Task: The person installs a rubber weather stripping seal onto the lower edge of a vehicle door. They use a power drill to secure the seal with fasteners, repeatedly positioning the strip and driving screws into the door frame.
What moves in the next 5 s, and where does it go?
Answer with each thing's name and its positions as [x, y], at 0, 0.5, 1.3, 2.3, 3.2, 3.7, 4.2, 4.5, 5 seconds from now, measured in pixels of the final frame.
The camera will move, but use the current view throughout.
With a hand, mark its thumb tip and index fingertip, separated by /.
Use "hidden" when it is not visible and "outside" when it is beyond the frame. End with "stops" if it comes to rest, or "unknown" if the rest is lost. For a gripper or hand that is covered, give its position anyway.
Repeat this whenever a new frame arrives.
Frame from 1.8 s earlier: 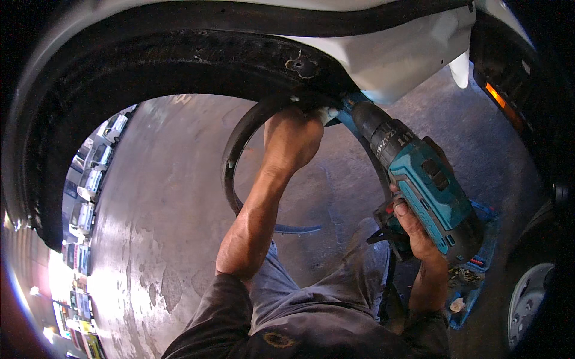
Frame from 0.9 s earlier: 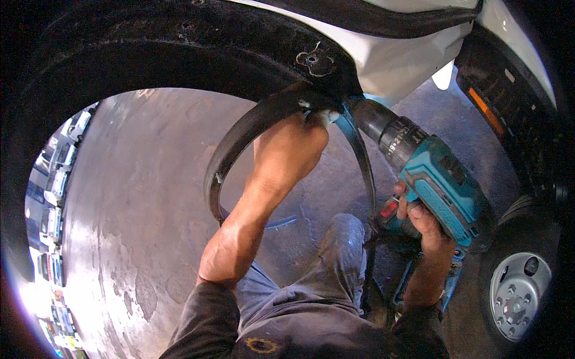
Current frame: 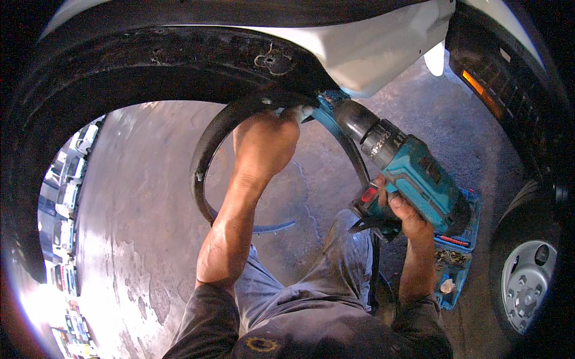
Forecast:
teal cordless drill: [413, 176] [417, 188] [449, 212] [405, 196] [403, 188] [416, 162] [418, 158] [399, 180] [424, 158]
left hand: [293, 106]/[294, 97] [304, 107]/[301, 101] [310, 105]/[300, 98] [305, 108]/[298, 101] [304, 109]/[298, 97] [294, 106]/[289, 99] [302, 107]/[300, 96] [298, 106]/[295, 94] [291, 114]/[286, 100]
right hand: [386, 197]/[384, 174] [386, 212]/[396, 174] [423, 234]/[438, 188] [376, 219]/[382, 192] [372, 209]/[376, 185] [389, 192]/[400, 156] [397, 180]/[402, 151] [373, 195]/[377, 171] [401, 184]/[405, 151]

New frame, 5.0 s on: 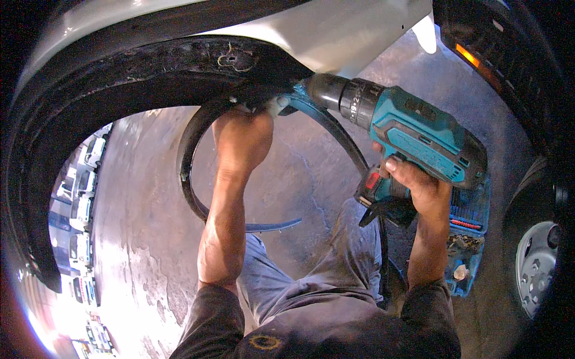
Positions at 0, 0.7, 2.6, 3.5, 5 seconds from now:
teal cordless drill: [411, 133] [402, 196] [372, 237] [377, 232] [379, 229]
black rubber seal strip: [266, 92] [251, 95] [265, 167] [275, 163] [269, 165]
left hand: [270, 104]/[265, 91] [267, 102]/[268, 98] [273, 172]/[278, 161] [284, 167]/[283, 154] [281, 167]/[282, 154]
right hand: [388, 163]/[391, 128] [375, 216]/[399, 173] [342, 258]/[358, 220] [345, 256]/[361, 228] [354, 246]/[366, 215]

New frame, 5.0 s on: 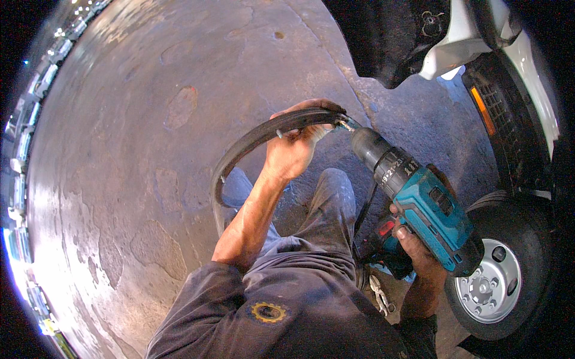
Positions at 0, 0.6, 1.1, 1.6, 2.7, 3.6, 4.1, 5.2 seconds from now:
right hand: [397, 218]/[412, 192] [397, 223]/[407, 201] [403, 230]/[406, 206] [401, 226]/[407, 201] [397, 221]/[402, 199] [400, 226]/[408, 199] [395, 224]/[405, 205] [388, 231]/[398, 209]

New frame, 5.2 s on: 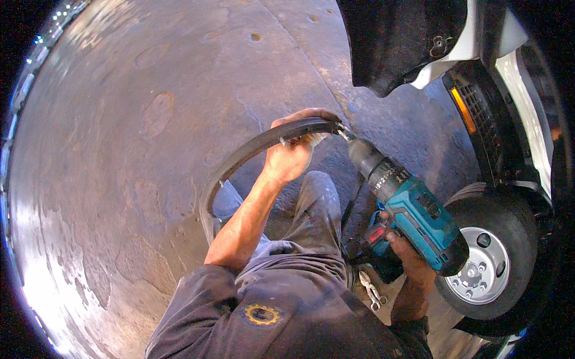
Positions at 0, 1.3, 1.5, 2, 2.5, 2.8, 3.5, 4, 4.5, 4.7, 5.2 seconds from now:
teal cordless drill: [415, 210] [428, 230] [427, 231] [398, 176] [353, 187] [347, 187] [352, 190] [357, 194] stops
black rubber seal strip: [314, 125] [307, 111] [296, 104] [310, 115] [338, 101] [348, 99] [362, 99] [353, 73] stops
left hand: [328, 129]/[331, 118] [313, 116]/[318, 110] [297, 109]/[305, 107] [297, 111]/[307, 110] [328, 94]/[332, 101] [341, 98]/[346, 98] [349, 93]/[352, 88] [356, 65]/[352, 50] [356, 64]/[352, 45] [355, 66]/[352, 46] [363, 70]/[352, 51]
right hand: [389, 233]/[397, 212] [397, 242]/[410, 225] [409, 234]/[420, 223] [381, 188]/[401, 165] [349, 197]/[351, 179] [347, 194]/[350, 179] [379, 167]/[405, 150] [348, 114]/[360, 105] [354, 100]/[366, 95] [352, 97]/[359, 93] [355, 99]/[355, 96]

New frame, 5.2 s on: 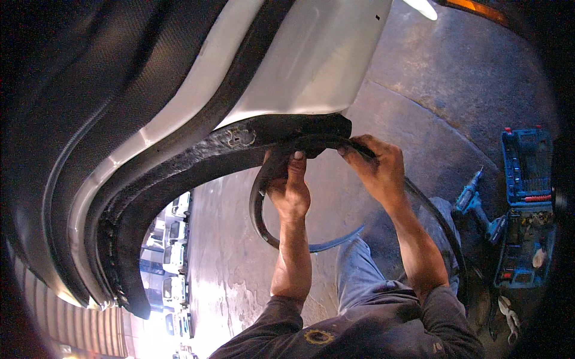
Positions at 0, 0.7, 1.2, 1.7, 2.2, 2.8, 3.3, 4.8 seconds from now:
black rubber seal strip: [314, 141] [351, 141] [353, 157] [314, 184] [339, 202] [326, 269] [325, 266] [353, 205]
left hand: [296, 152]/[289, 140] [253, 139]/[244, 137] [262, 166]/[262, 156] [306, 198]/[315, 181] [324, 205]/[332, 191] [281, 225]/[281, 225] [261, 206]/[262, 218] [349, 217]/[360, 203]
right hand: [346, 150]/[350, 145] [508, 211]/[512, 204] [483, 268]/[485, 267] [502, 249]/[505, 244] [360, 206]/[357, 196] [487, 255]/[490, 249] [460, 299]/[462, 298] [385, 221]/[373, 217]

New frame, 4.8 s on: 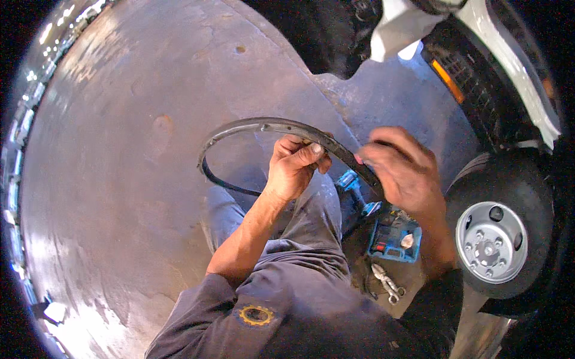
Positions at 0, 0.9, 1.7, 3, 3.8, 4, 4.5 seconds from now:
black rubber seal strip: [322, 138] [317, 141] [309, 146] [299, 115] [289, 113] [286, 112] [275, 117]
small fastener clip: [358, 159] [336, 141] hidden hidden hidden hidden [286, 137]
left hand: [316, 149]/[324, 139] [326, 146]/[325, 135] [317, 151]/[319, 146] [298, 125]/[299, 134] [286, 120]/[293, 122] [281, 115]/[288, 116] [267, 117]/[274, 113]
right hand: [377, 158]/[373, 151] [346, 139]/[350, 135] [335, 150]/[345, 151] [319, 155]/[311, 138] [306, 153]/[300, 144] [296, 150]/[292, 140] [288, 138]/[290, 134]

